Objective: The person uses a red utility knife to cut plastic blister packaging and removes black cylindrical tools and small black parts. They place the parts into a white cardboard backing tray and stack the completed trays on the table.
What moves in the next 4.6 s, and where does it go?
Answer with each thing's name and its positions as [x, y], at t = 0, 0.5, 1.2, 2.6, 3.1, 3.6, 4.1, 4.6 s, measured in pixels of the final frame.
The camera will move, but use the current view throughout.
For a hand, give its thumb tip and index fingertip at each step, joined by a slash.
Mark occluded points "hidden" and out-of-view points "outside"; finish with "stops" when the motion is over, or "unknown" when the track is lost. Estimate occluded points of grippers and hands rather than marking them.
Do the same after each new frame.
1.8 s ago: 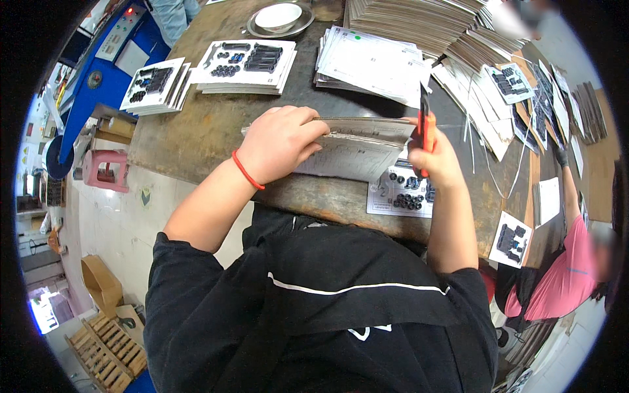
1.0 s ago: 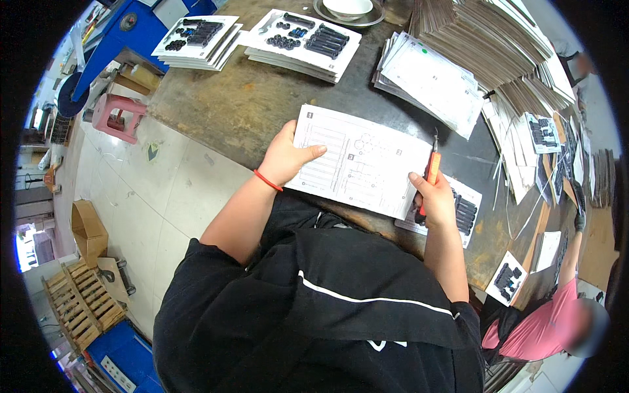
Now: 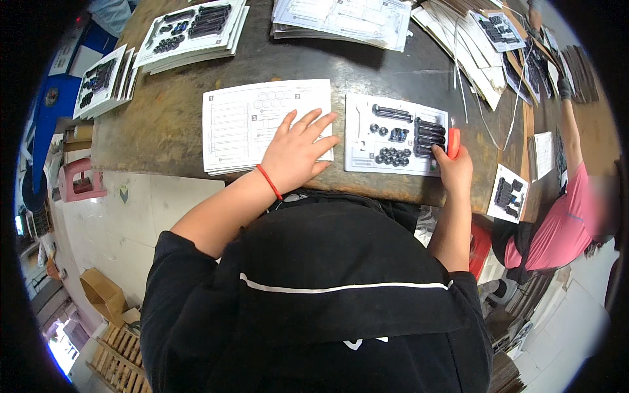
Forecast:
red utility knife: [453, 141] [433, 119] [396, 191] [416, 172] [437, 169] [437, 169] [427, 141] [423, 164]
small stack of white printed backing cards: [267, 126] [253, 121] stops
blister pack of black bolts, nuts and wrench: [396, 136] [386, 134] [430, 136] [420, 152] [407, 150] [407, 147] [417, 151] [420, 105]
left hand: [324, 163]/[336, 140] [355, 205]/[358, 185] [360, 168]/[368, 125] [354, 173]/[358, 139] [359, 183]/[368, 156] [347, 188]/[360, 166] [337, 176]/[341, 142] [346, 146]/[343, 125]
right hand: [435, 147]/[447, 154] [424, 131]/[438, 116] [392, 208]/[396, 198] [429, 188]/[432, 186] [437, 177]/[444, 182] [437, 178]/[444, 182] [450, 153]/[455, 149] [469, 14]/[468, 11]

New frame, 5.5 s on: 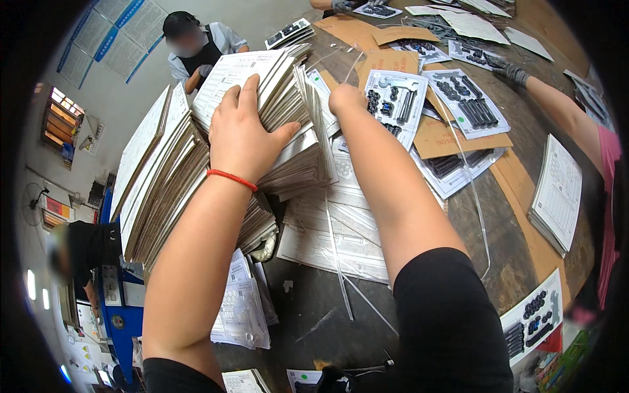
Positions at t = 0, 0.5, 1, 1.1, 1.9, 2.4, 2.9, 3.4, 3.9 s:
tall stack of white cardboard cards: [270, 120] [279, 114] [279, 115] [279, 117] [282, 119] [278, 121] [275, 123] [271, 120] [282, 124]
blister pack of black bolts, nuts and wrench: [393, 106] [393, 106] [393, 106] [393, 106] [393, 106] [393, 106] [393, 106] [404, 102] [415, 100]
blister pack of black bolts, nuts and wrench: [458, 167] [458, 167] [458, 167] [458, 167] [458, 167] [458, 167] [458, 167] [482, 162] [487, 161]
left hand: [288, 126]/[251, 78] [282, 124]/[252, 77] [272, 122]/[239, 78] [267, 123]/[232, 80] [272, 124]/[241, 82] unknown
right hand: [338, 95]/[340, 97] [335, 94]/[335, 99] [335, 117]/[326, 107] [330, 115]/[321, 103] [334, 93]/[335, 108] [333, 115]/[334, 119] [335, 113]/[333, 111] [354, 113]/[361, 115] [383, 126]/[387, 131]

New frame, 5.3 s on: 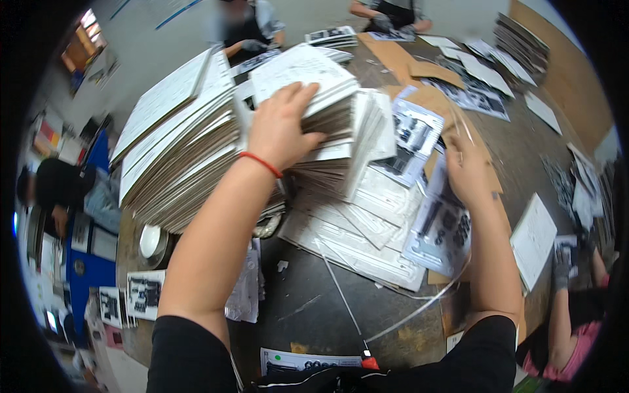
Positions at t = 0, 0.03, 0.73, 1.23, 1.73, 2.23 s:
tall stack of white cardboard cards: [314, 120] [314, 118] [304, 108] [318, 118] [312, 120] [310, 120]
blister pack of black bolts, nuts and wrench: [408, 140] [409, 135] [409, 135] [409, 135] [415, 138] [449, 111]
blister pack of black bolts, nuts and wrench: [441, 221] [453, 212] stops
left hand: [317, 133]/[315, 86] [317, 133]/[314, 87] [316, 128]/[320, 90] [307, 127]/[306, 85] stops
right hand: [442, 156]/[448, 144] [425, 145]/[427, 134] [387, 134]/[386, 122] [351, 129]/[359, 121] [389, 174]/[383, 152] [458, 140]/[459, 127]

